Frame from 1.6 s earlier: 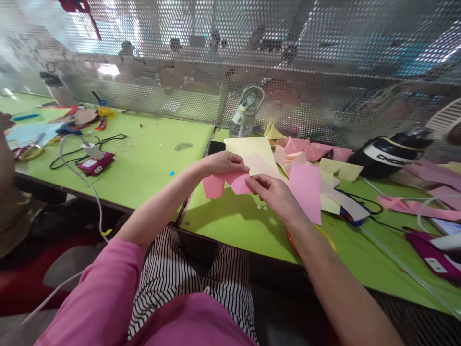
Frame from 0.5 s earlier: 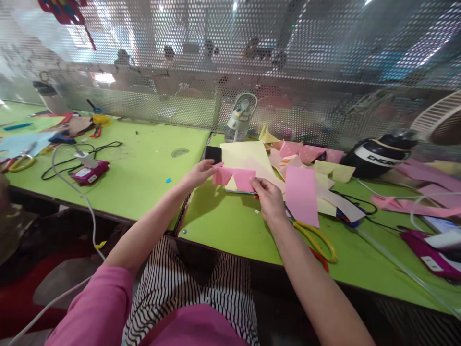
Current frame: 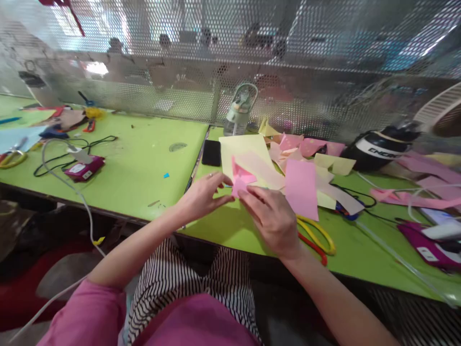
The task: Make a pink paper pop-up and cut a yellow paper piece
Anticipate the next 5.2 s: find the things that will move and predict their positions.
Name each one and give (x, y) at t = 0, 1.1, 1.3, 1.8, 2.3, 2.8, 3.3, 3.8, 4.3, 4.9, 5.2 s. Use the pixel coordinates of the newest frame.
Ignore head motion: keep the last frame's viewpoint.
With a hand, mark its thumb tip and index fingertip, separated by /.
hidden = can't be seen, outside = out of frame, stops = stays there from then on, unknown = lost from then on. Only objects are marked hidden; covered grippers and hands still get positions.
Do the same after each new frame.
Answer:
pink folded paper glasses: (241, 181) (230, 205) stops
left hand: (233, 194)/(232, 185) (219, 222)/(217, 220) (220, 222)/(218, 216) (220, 221)/(219, 215) (220, 220)/(217, 218) (219, 219)/(218, 216) (221, 222)/(218, 224) (220, 221)/(215, 223) (219, 217)/(221, 213) (221, 243)/(226, 226) (223, 248)/(230, 226)
right hand: (245, 201)/(234, 190) (234, 228)/(238, 231) (235, 227)/(238, 230) (235, 228)/(236, 227) (235, 227)/(235, 229) (234, 226)/(236, 229) (235, 228)/(236, 229) (234, 225)/(240, 230) (232, 225)/(239, 229) (238, 229)/(237, 224) (239, 234)/(234, 224)

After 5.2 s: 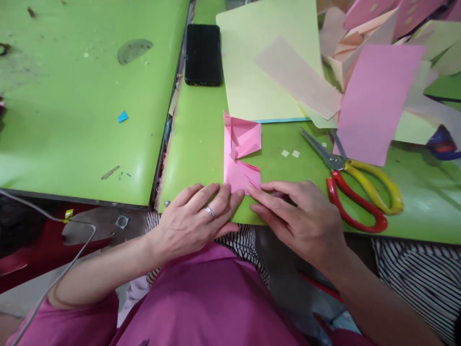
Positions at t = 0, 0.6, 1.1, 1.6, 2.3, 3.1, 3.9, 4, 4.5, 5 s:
pink folded paper glasses: (240, 157) (240, 155) (239, 158) (240, 158) (282, 164) (247, 136) (234, 145) (238, 143) (247, 159) (247, 155)
left hand: (232, 220)/(242, 192) (246, 237)/(238, 187) (247, 240)/(238, 187) (241, 239)/(236, 188) (212, 164)/(216, 127) (212, 134)/(215, 117) (305, 81)/(273, 96) (290, 90)/(268, 99) (296, 107)/(275, 122) (293, 113)/(275, 125)
right hand: (255, 201)/(248, 188) (251, 205)/(246, 189) (251, 205)/(248, 188) (250, 215)/(250, 190) (368, 166)/(351, 175) (295, 142)/(289, 144) (298, 144)/(294, 118) (295, 150)/(295, 125) (319, 126)/(323, 111) (311, 129)/(315, 108)

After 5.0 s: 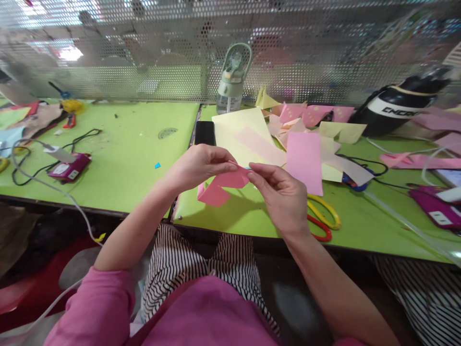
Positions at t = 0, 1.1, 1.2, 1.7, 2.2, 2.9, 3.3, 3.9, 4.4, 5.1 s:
pink folded paper glasses: (224, 184) (225, 188) (225, 187) (222, 183) (222, 183) (222, 181) (221, 182) (220, 180) (231, 170) (232, 169)
left hand: (237, 166)/(235, 171) (240, 170)/(236, 176) (240, 167)/(237, 174) (218, 154)/(219, 149) (203, 174)/(205, 172) (211, 178)/(209, 170) (218, 177)/(217, 177) (205, 169)/(205, 163) (225, 166)/(219, 174) (229, 171)/(223, 179)
right hand: (247, 172)/(249, 164) (249, 176)/(247, 181) (247, 177)/(247, 184) (242, 190)/(244, 194) (239, 182)/(240, 178) (235, 181)/(237, 171) (234, 180)/(237, 169) (229, 195)/(228, 197) (222, 186)/(221, 187) (226, 184)/(223, 185)

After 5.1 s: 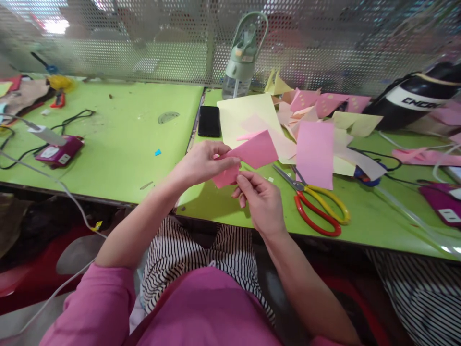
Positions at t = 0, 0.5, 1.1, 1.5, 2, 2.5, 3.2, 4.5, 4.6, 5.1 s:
pink folded paper glasses: (243, 158) (230, 168) (229, 167) (230, 167) stops
left hand: (240, 159)/(232, 168) (230, 166)/(226, 161) (204, 154)/(207, 147) (180, 162)/(181, 166) (209, 166)/(210, 150) (192, 164)/(189, 150) (213, 156)/(206, 142) (194, 164)/(195, 157) (196, 168)/(197, 163) (249, 209)/(250, 209)
right hand: (235, 174)/(231, 175) (255, 171)/(262, 160) (251, 174)/(254, 173) (286, 164)/(287, 162) (243, 178)/(252, 157) (282, 166)/(286, 152) (285, 174)/(282, 175) (310, 165)/(306, 166) (316, 172)/(310, 174) (414, 178)/(407, 182)

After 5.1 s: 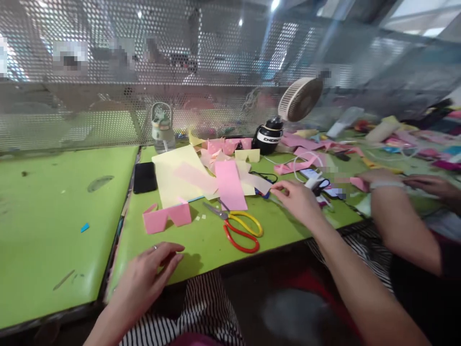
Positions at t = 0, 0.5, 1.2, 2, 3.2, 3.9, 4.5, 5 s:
pink folded paper glasses: (167, 216) (168, 213) (170, 213) (168, 216) (173, 180) stops
scissors with red and yellow handles: (228, 218) (228, 218) (228, 218) (228, 218) (228, 218) (222, 215) (226, 233) (236, 229)
left hand: (177, 254)/(182, 252) (151, 210)/(156, 208) (154, 214)/(154, 206) (161, 213)/(158, 210) (210, 257)/(195, 226) (185, 220)/(186, 221) (187, 216)/(188, 215) (186, 217)/(186, 212)
right hand: (272, 187)/(273, 191) (211, 185)/(211, 183) (201, 183)/(202, 179) (204, 211)/(202, 206) (215, 218)/(213, 218) (220, 223)/(221, 222) (241, 244)/(233, 228) (242, 241)/(243, 229)

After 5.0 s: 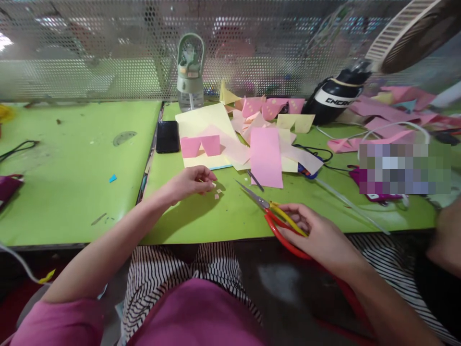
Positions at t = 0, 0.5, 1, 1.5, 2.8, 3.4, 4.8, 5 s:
scissors with red and yellow handles: (269, 210) (259, 201) stops
small pale yellow paper rectangle: (290, 165) (290, 165) (275, 148) (260, 131) (185, 200) stops
left hand: (213, 187)/(213, 181) (217, 191)/(215, 191) (211, 177)/(207, 182) (207, 177)/(206, 181) (177, 234)/(179, 232) (176, 225)/(174, 226) (194, 247)/(192, 228) (194, 248)/(194, 230)
right hand: (276, 224)/(276, 210) (269, 212)/(265, 199) (271, 167)/(272, 166) (275, 124)/(275, 130) (194, 229)/(198, 230) (202, 221)/(204, 226) (203, 221)/(202, 221) (203, 230)/(191, 223)

